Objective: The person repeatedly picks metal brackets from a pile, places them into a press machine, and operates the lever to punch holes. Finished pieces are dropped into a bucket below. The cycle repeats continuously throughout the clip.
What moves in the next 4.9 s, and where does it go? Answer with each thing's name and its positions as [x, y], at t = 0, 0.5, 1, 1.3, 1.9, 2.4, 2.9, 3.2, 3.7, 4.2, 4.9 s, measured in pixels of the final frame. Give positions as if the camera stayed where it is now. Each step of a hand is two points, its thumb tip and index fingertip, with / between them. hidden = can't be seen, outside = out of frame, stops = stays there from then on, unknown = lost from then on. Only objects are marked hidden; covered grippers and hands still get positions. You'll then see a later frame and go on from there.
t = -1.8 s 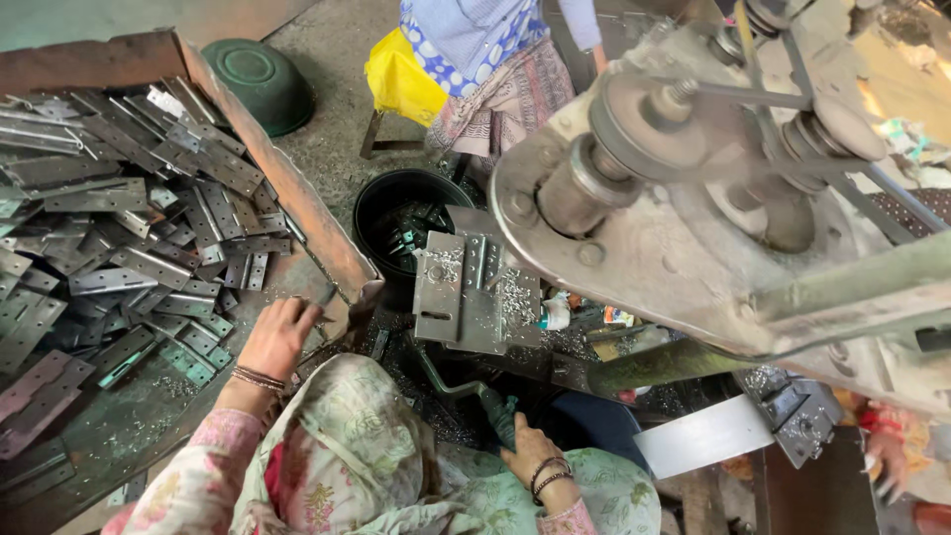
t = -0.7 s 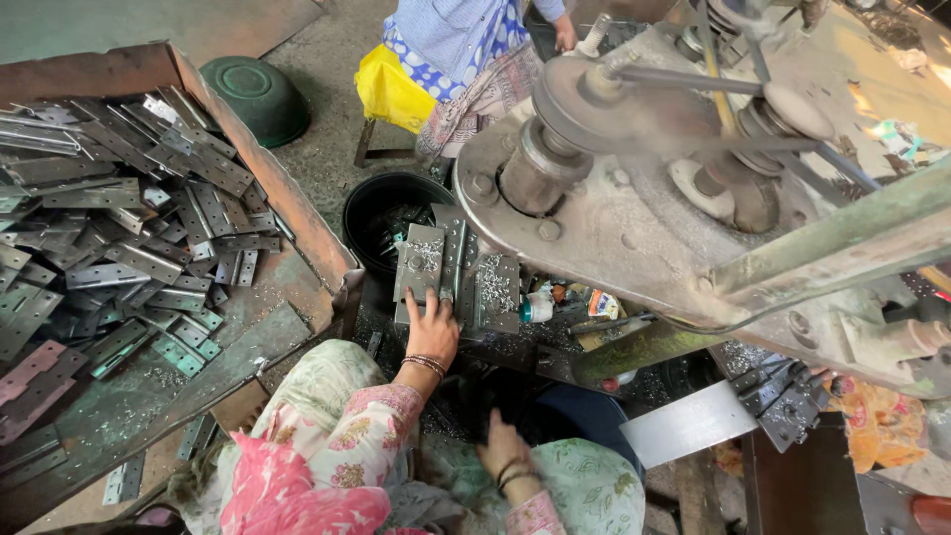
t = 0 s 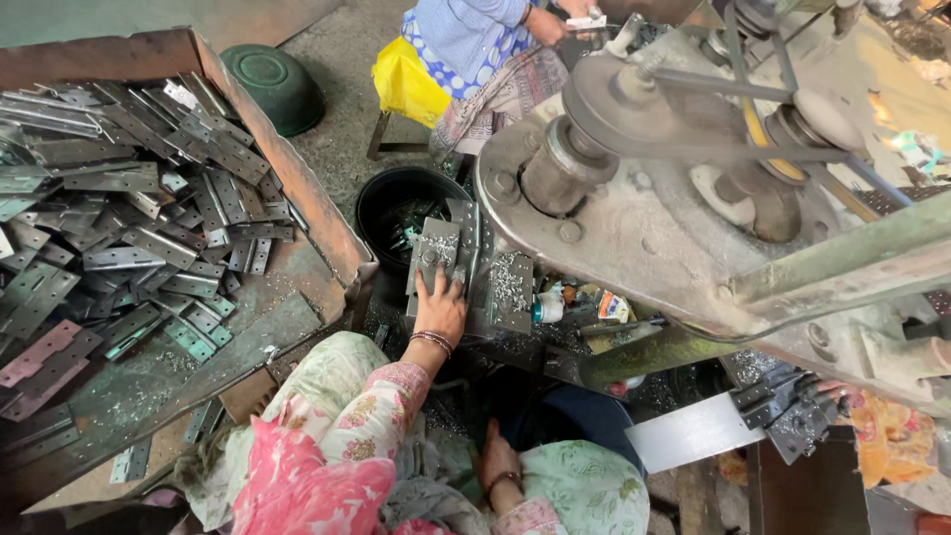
press lever with dark green grip: [481, 434] [494, 413] [492, 416] [483, 432] [492, 408] [501, 393] [500, 423] [495, 424] [487, 425] [490, 419] [485, 431]
steel hinge bracket: [470, 250] [471, 247] [474, 243] [477, 238] [469, 293] [464, 319] [496, 304] [468, 301] [469, 280] [471, 280] [474, 269]
left hand: [463, 305]/[459, 294] [465, 291]/[461, 281] [465, 282]/[463, 274] [469, 271]/[465, 265] [466, 331]/[459, 306] [453, 344]/[459, 323] [452, 300]/[447, 275] [465, 340]/[459, 320] [468, 320]/[461, 306] [465, 321]/[459, 312] [465, 307]/[461, 297]
right hand: [478, 443]/[501, 407] [480, 446]/[499, 415] [478, 445]/[498, 413] [468, 440]/[493, 417] [485, 436]/[503, 411] [491, 394]/[508, 371] [510, 331]/[522, 316] [476, 364]/[481, 328] [481, 444]/[504, 407] [477, 445]/[498, 411] [484, 438]/[506, 407]

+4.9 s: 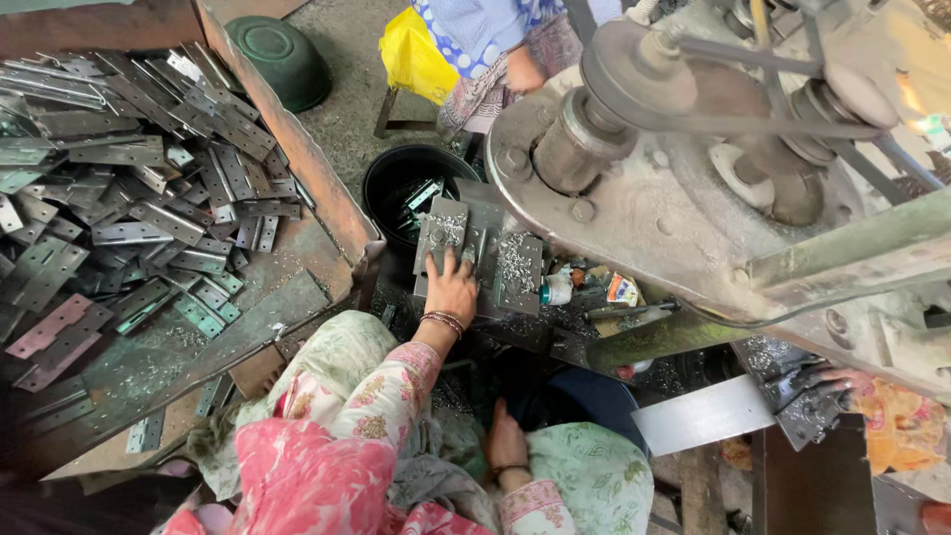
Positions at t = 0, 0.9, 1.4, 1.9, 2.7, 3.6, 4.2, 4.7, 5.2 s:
press lever with dark green grip: [490, 412] [489, 410] [490, 409] [513, 381] [531, 388] stops
steel hinge bracket: [481, 250] [484, 235] [487, 226] [417, 194] stops
greenish steel hinge bracket: [199, 314] [199, 314] [199, 314] [199, 314] [199, 314] [199, 314] [199, 314] [212, 295] [170, 296]
greenish steel hinge bracket: [217, 299] [217, 299] [217, 299] [217, 299] [218, 288] [237, 286] [246, 285] [294, 305] [294, 305]
left hand: [472, 288]/[469, 278] [474, 266]/[470, 259] [480, 262]/[475, 255] [394, 255]/[392, 239] [266, 282]/[247, 277] [242, 290]/[205, 285] [279, 294]/[241, 273] [280, 308]/[259, 296] [224, 303]/[203, 281]
right hand: [489, 418]/[511, 388] [483, 424]/[504, 389] [475, 425]/[499, 394] [511, 411]/[530, 378] [531, 420]/[552, 391] stops

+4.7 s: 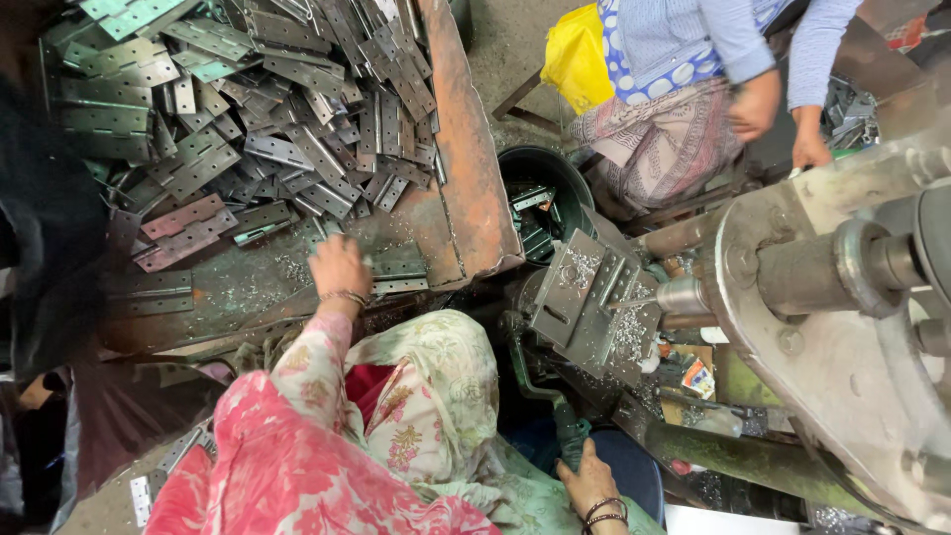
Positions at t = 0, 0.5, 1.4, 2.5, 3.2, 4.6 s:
press lever with dark green grip: [572, 437] [572, 438] [561, 429] [563, 432] [541, 443] [549, 438]
greenish steel hinge bracket: [328, 238] [293, 225] [341, 205] [602, 299] [611, 294] [613, 278]
left hand: [369, 263]/[354, 244] [322, 239]/[311, 211] [338, 236]/[357, 207] [543, 342]/[550, 325] [550, 331]/[555, 313] [572, 292]/[568, 285]
right hand: [558, 462]/[585, 442] [559, 466]/[591, 441] [545, 458]/[573, 435] [528, 443]/[551, 422] [514, 450]/[542, 419] [513, 450]/[539, 431]

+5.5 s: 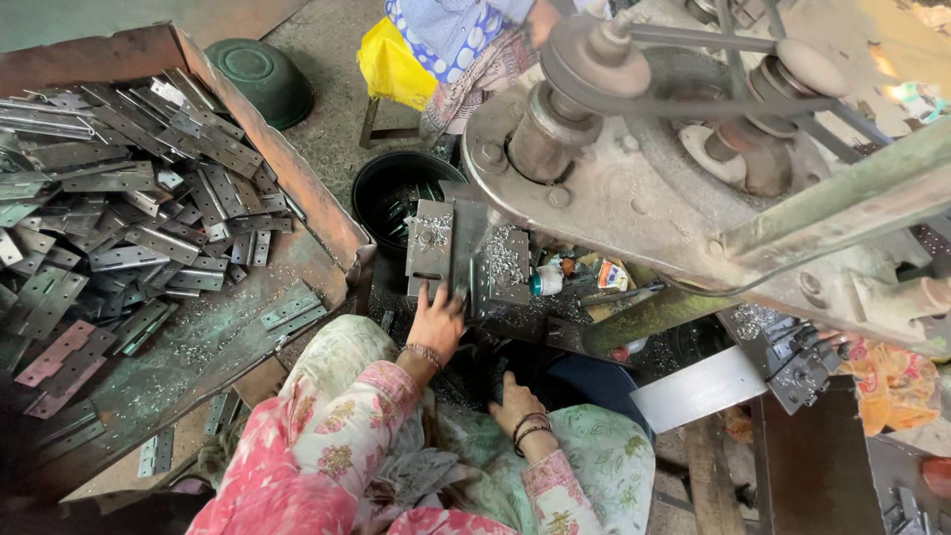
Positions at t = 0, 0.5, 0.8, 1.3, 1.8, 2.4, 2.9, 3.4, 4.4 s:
press lever with dark green grip: [498, 382] [517, 399] [508, 401] [508, 401] [493, 405] [494, 405] [495, 402] [503, 386] [508, 373]
greenish steel hinge bracket: [471, 282] [467, 304] [500, 278] [469, 278] [468, 260] [472, 251] [473, 238] [473, 224] hidden
greenish steel hinge bracket: [293, 314] [293, 314] [293, 314] [293, 314] [293, 314] [293, 314] [293, 314] [293, 314] [313, 309]
left hand: [461, 326]/[458, 307] [461, 315]/[464, 303] [466, 283]/[463, 265] [465, 312]/[462, 300] [466, 299]/[460, 290] [464, 285]/[459, 275] [466, 268]/[460, 261] [472, 254]/[466, 247] [323, 320]/[316, 302]
right hand: [494, 405]/[510, 382] [508, 351]/[522, 330] [519, 302]/[531, 293] [488, 359]/[496, 326] [485, 423]/[505, 389] [489, 420]/[510, 385] [487, 419]/[510, 388] [493, 417]/[509, 391] [517, 403]/[536, 370]

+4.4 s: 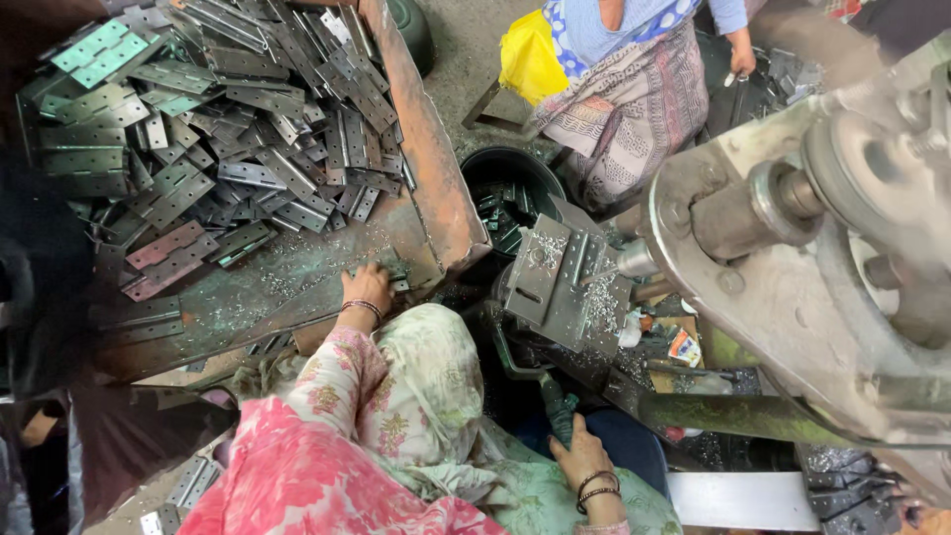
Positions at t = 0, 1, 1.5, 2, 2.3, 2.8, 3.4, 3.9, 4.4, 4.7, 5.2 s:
press lever with dark green grip: [559, 410] [554, 413] [555, 418] [533, 429] [545, 420] [538, 434] [533, 431] [536, 437] [552, 420] [557, 418] [562, 444]
greenish steel hinge bracket: [389, 276] [467, 234] [561, 274] [558, 268] [570, 258] [573, 254] [569, 253] [575, 246] [570, 252] [549, 319] [565, 322]
left hand: [393, 288]/[391, 269] [457, 246]/[454, 227] [538, 338]/[541, 314] [537, 319]/[539, 300] [541, 313]/[541, 294] [542, 306]/[541, 289] [545, 292]/[540, 282] [552, 275]/[550, 267] [546, 285]/[545, 273] [520, 350]/[520, 336] [524, 319]/[527, 304]
right hand: [551, 439]/[578, 413] [536, 437]/[560, 416] [526, 434]/[549, 411] [503, 442]/[533, 412] [513, 441]/[535, 417] [513, 436]/[543, 411] [509, 441]/[542, 415] [516, 442]/[544, 416] [523, 436]/[545, 416] [527, 432]/[549, 415] [567, 372]/[581, 361]

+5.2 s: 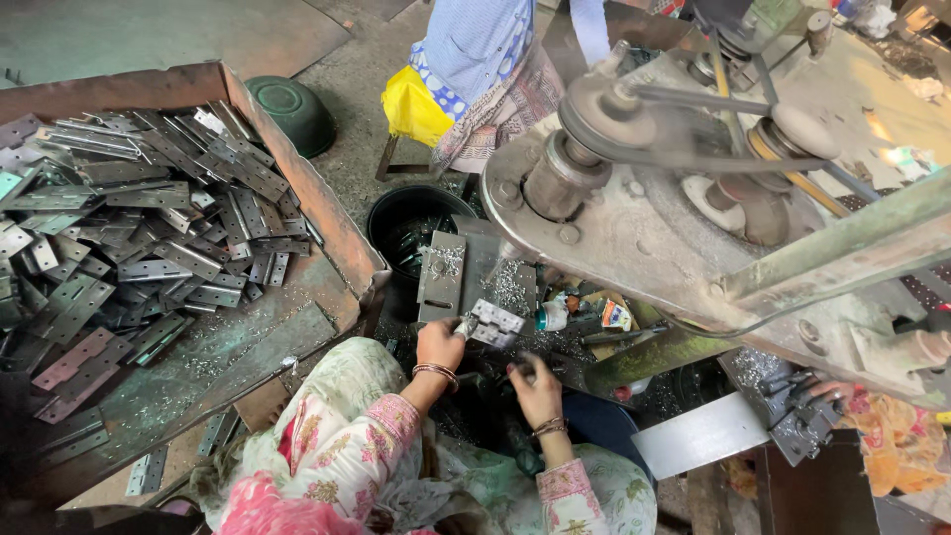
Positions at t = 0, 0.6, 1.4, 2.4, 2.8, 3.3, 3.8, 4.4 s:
press lever with dark green grip: [516, 431] [516, 431] [501, 431] [494, 437] [503, 419] [498, 429] [517, 399] [531, 401]
greenish steel hinge bracket: [492, 322] [476, 312] [476, 293] [481, 268] [482, 259] [485, 258] hidden hidden
left hand: [459, 332]/[459, 318] [477, 351]/[462, 335] [475, 330]/[468, 322] [474, 298]/[468, 292] [477, 285]/[472, 277] [475, 304]/[473, 295] [242, 339]/[242, 329] [112, 364]/[93, 337]
right hand: [513, 369]/[524, 356] [492, 361]/[490, 333] [489, 455]/[508, 415] [488, 454]/[511, 417] [491, 455]/[509, 421] [497, 449]/[519, 411] [529, 426]/[544, 385] [539, 429]/[552, 393]

